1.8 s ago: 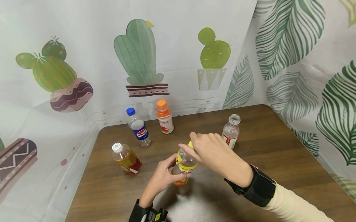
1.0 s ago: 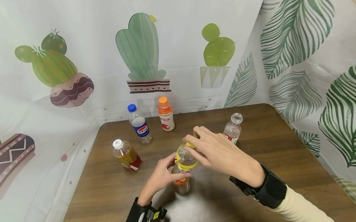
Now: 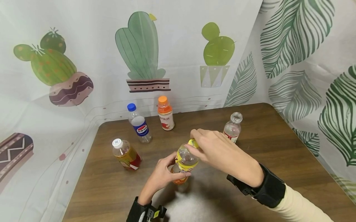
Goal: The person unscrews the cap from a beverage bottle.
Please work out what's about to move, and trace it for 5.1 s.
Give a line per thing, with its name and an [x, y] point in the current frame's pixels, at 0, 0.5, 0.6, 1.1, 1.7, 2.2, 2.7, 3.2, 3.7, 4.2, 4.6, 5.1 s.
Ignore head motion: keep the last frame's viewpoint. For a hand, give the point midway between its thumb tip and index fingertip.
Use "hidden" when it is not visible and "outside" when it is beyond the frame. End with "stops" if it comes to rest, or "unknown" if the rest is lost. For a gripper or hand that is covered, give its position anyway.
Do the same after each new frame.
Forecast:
clear bottle with yellow label: [185, 165] [183, 166] [183, 166] [184, 166] [185, 165] [185, 165] [175, 162] [174, 161] [174, 160] [170, 158] [171, 158] [174, 157]
yellow bottle cap: [192, 144] [190, 146] [189, 146] [189, 147] [191, 143] [190, 141] [203, 140] [198, 155] [195, 162] stops
left hand: [185, 163] [184, 163] [184, 163] [184, 163] [184, 163] [184, 163] [175, 159] [174, 159] [173, 158] [170, 157] [171, 156] [174, 155]
right hand: [190, 145] [185, 147] [185, 148] [184, 147] [188, 146] [184, 144] [197, 141] [195, 155] [193, 161] [190, 157] [184, 142] [172, 147]

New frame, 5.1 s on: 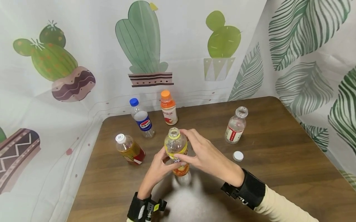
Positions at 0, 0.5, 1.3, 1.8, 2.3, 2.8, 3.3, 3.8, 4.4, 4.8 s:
clear bottle with yellow label: [177, 154] [183, 139] [197, 125] [196, 120] stops
bottle with orange and white label: [169, 109] [169, 109] [169, 109] [169, 109] [169, 109] [166, 109] [162, 109] [159, 102] [161, 113] [166, 142]
orange bottle cap: [165, 94] [165, 94] [165, 94] [165, 94] [165, 94] [166, 94] [162, 93] [157, 83] [159, 90] [159, 121]
left hand: [177, 151] [174, 146] [167, 147] [167, 149] [163, 156] [154, 160] [150, 160] [150, 162] [149, 153] [156, 152]
right hand: [175, 144] [182, 130] [195, 116] [196, 114] [166, 100] [162, 99] [160, 97] [154, 90] [155, 100] [157, 130]

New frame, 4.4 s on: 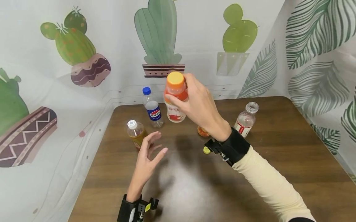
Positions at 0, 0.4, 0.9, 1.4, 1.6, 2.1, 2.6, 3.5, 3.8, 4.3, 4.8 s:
bottle with orange and white label: [176, 101] [179, 129] [177, 143] [179, 150] [178, 148] [179, 148] [181, 156] [179, 148] [178, 147] [179, 150] [181, 153]
orange bottle cap: [175, 79] [174, 109] [172, 124] [182, 127] [184, 125] [185, 126] [187, 132] [189, 128] [185, 127] [182, 129] [184, 131]
left hand: [160, 141] [168, 140] [176, 143] [179, 148] [179, 147] [178, 146] [182, 153] [179, 147] [177, 147] [178, 149] [180, 152]
right hand: [171, 89] [171, 117] [170, 132] [178, 130] [180, 126] [181, 129] [184, 136] [184, 126] [181, 128] [177, 132] [178, 134]

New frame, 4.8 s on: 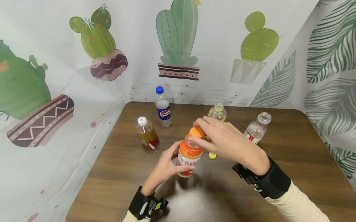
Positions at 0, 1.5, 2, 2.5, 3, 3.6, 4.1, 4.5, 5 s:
bottle with orange and white label: [189, 155] [168, 143] [164, 142] [163, 143] [161, 141] [164, 143] [176, 120] stops
orange bottle cap: [196, 132] [191, 130] [181, 148] stops
left hand: [188, 154] [169, 144] [164, 142] [163, 142] [163, 140] [168, 141] [165, 139] [166, 143] [166, 143]
right hand: [189, 134] [187, 131] [180, 148] [180, 147] [172, 124] [166, 136] [180, 114] [182, 111] [180, 113]

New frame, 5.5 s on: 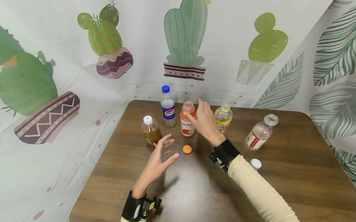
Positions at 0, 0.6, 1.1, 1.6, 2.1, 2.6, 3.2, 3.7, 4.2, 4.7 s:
Pepsi bottle with blue label: [169, 108] [168, 108] [169, 108] [180, 98] [194, 145] [196, 154] [196, 157] [197, 164] [196, 157] [195, 154]
blue bottle cap: [166, 89] [166, 89] [166, 88] [183, 69] [196, 116] [203, 128] [207, 133] [206, 137] [202, 133] [209, 130]
left hand: [172, 144] [170, 147] [168, 149] [169, 147] [183, 146] [196, 155] [196, 156] [197, 165] [197, 158] [196, 155]
right hand: [188, 106] [163, 90] [163, 91] [179, 73] [191, 119] [201, 131] [203, 134] [200, 138] [205, 119] [207, 132]

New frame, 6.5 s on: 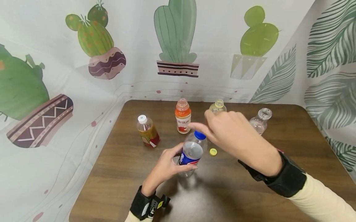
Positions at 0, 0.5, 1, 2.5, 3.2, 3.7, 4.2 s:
right hand: [200, 127] [199, 133] [195, 138] [199, 139] [195, 140] [202, 138] [201, 137]

